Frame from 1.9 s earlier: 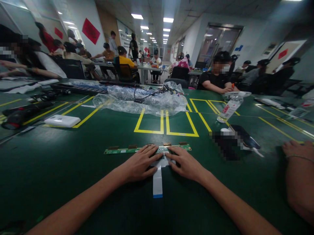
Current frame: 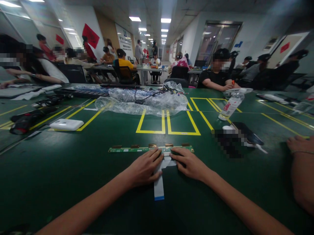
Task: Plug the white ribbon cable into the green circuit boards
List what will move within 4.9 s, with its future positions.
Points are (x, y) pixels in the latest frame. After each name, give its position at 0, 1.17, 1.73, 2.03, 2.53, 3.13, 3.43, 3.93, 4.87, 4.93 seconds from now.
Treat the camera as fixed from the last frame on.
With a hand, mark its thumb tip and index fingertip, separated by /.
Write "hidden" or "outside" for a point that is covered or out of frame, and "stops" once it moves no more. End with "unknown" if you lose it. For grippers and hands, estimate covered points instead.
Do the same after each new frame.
white ribbon cable with blue tip: (158, 176) hidden (133, 143) (160, 171) (160, 168) (157, 179) (157, 178) (156, 177) (158, 175) (157, 174)
long green circuit board: (151, 149) hidden (86, 150) (86, 150) (83, 151) (155, 147) stops
right hand: (178, 163)/(168, 156) (180, 155)/(173, 151) (179, 155)/(173, 152) (175, 163)/(166, 155) (177, 161)/(169, 155) (173, 166)/(164, 158) (172, 168)/(164, 157) (171, 170)/(164, 157) (173, 166)/(168, 156) (174, 164)/(168, 155)

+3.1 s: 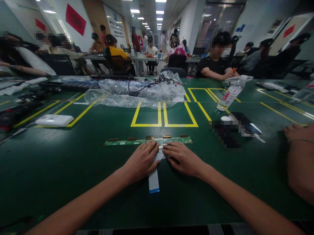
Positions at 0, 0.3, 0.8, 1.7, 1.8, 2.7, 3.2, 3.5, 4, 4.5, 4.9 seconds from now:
white ribbon cable with blue tip: (153, 173) (152, 172) (152, 171) (154, 169) (153, 169) (154, 166) (130, 146) (124, 142) (113, 137) (151, 164) (152, 163)
long green circuit board: (148, 141) (149, 141) (150, 141) (149, 141) (148, 141) (146, 141) (103, 147) (92, 147) (73, 147) stops
left hand: (160, 162)/(160, 146) (159, 160)/(159, 145) (158, 161)/(157, 145) (159, 162)/(161, 147) (159, 161)/(161, 146) (158, 158)/(161, 143) (130, 139)/(130, 131) unknown
right hand: (169, 160)/(160, 152) (168, 162)/(160, 151) (167, 163)/(160, 150) (170, 160)/(164, 150) (171, 158)/(165, 148) (172, 156)/(165, 146) (173, 151)/(166, 143) (174, 152)/(166, 147) (174, 151)/(166, 147) (169, 162)/(160, 151) (170, 162)/(161, 152)

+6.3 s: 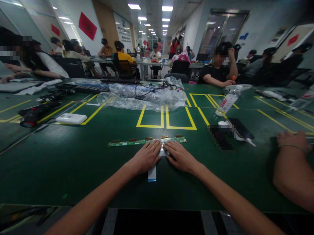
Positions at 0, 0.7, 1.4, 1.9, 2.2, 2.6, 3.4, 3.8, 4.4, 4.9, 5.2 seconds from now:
white ribbon cable with blue tip: (153, 167) (152, 167) (153, 167) (152, 166) (154, 167) (116, 137) (153, 163) (153, 164) (153, 164) (153, 166) (153, 167)
long green circuit board: (147, 142) (147, 141) (149, 141) (150, 140) (147, 143) (90, 150) (90, 147) (87, 148) (122, 141) (149, 142) (148, 142)
left hand: (161, 157)/(163, 145) (160, 156)/(162, 145) (161, 155)/(162, 146) (160, 154)/(162, 145) (158, 153)/(164, 147) (114, 132)/(109, 128) (156, 154)/(163, 147) (114, 131)/(105, 127) (142, 145)/(137, 133) (157, 160)/(160, 147) (157, 158)/(162, 147)
right hand: (167, 158)/(162, 146) (166, 158)/(162, 146) (169, 158)/(163, 148) (169, 157)/(163, 147) (169, 157)/(162, 146) (173, 152)/(166, 145) (170, 156)/(162, 147) stops

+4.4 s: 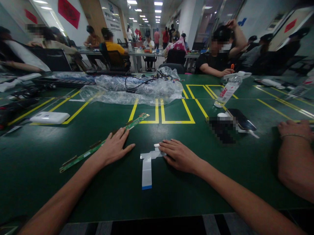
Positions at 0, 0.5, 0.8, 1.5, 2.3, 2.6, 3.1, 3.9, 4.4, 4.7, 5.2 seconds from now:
white ribbon cable with blue tip: (147, 165) (147, 167) (147, 168) (147, 166) (145, 165) (143, 166) (133, 154) (122, 140) (148, 162) (148, 162) (150, 164)
long green circuit board: (105, 142) (139, 141) (138, 141) (140, 140) (136, 140) (133, 141) (104, 145) (62, 152) (62, 152) (62, 154) (128, 139)
left hand: (134, 144)/(129, 130) (152, 159)/(155, 144) (152, 157)/(157, 144) (152, 154)/(159, 146) (150, 151)/(157, 144) (151, 152)/(158, 145) unknown
right hand: (165, 157)/(157, 148) (165, 158)/(157, 148) (165, 157)/(157, 147) (167, 155)/(160, 146) (166, 156)/(158, 145) (164, 157)/(157, 144) (168, 154)/(161, 143) (169, 152)/(162, 144) (165, 158)/(158, 147) (162, 163)/(154, 148) (164, 162)/(158, 150)

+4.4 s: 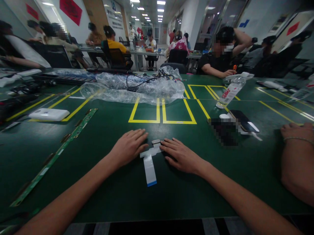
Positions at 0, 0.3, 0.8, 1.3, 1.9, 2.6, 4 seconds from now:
white ribbon cable with blue tip: (149, 163) (149, 162) (151, 165) (149, 171) (148, 169) (148, 171) (145, 170)
long green circuit board: (60, 150) (60, 152) (128, 139) (139, 142) (139, 142) (141, 141) (141, 140)
left hand: (146, 145)/(147, 134) (102, 125)/(88, 127) (148, 151)/(148, 137) (154, 161)/(159, 146) (153, 160)/(157, 145) (153, 159)/(156, 145) (152, 157)/(155, 146)
right hand: (166, 159)/(158, 147) (163, 163)/(154, 148) (165, 163)/(159, 151) (164, 166)/(156, 151) (164, 161)/(158, 145) (163, 162)/(158, 146) (166, 159)/(159, 146)

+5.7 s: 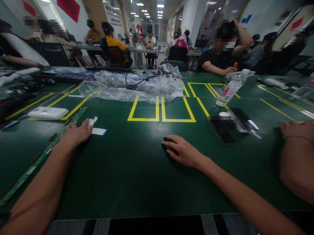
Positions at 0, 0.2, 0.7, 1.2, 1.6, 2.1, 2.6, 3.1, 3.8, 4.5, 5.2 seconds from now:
white ribbon cable with blue tip: hidden (102, 132) (147, 162) (148, 161) (148, 161) (144, 169) (142, 168) (145, 165) (145, 165) (141, 162) (138, 162)
long green circuit board: hidden (52, 146) (52, 146) (53, 147) (117, 134) (138, 138) (140, 135) (139, 135) (140, 135) (141, 135) (134, 135)
right hand: (169, 152)/(162, 143) (169, 152)/(162, 143) (166, 157)/(157, 146) (167, 159)/(158, 146) (166, 159)/(158, 145) (164, 161)/(157, 145) (166, 157)/(159, 145) stops

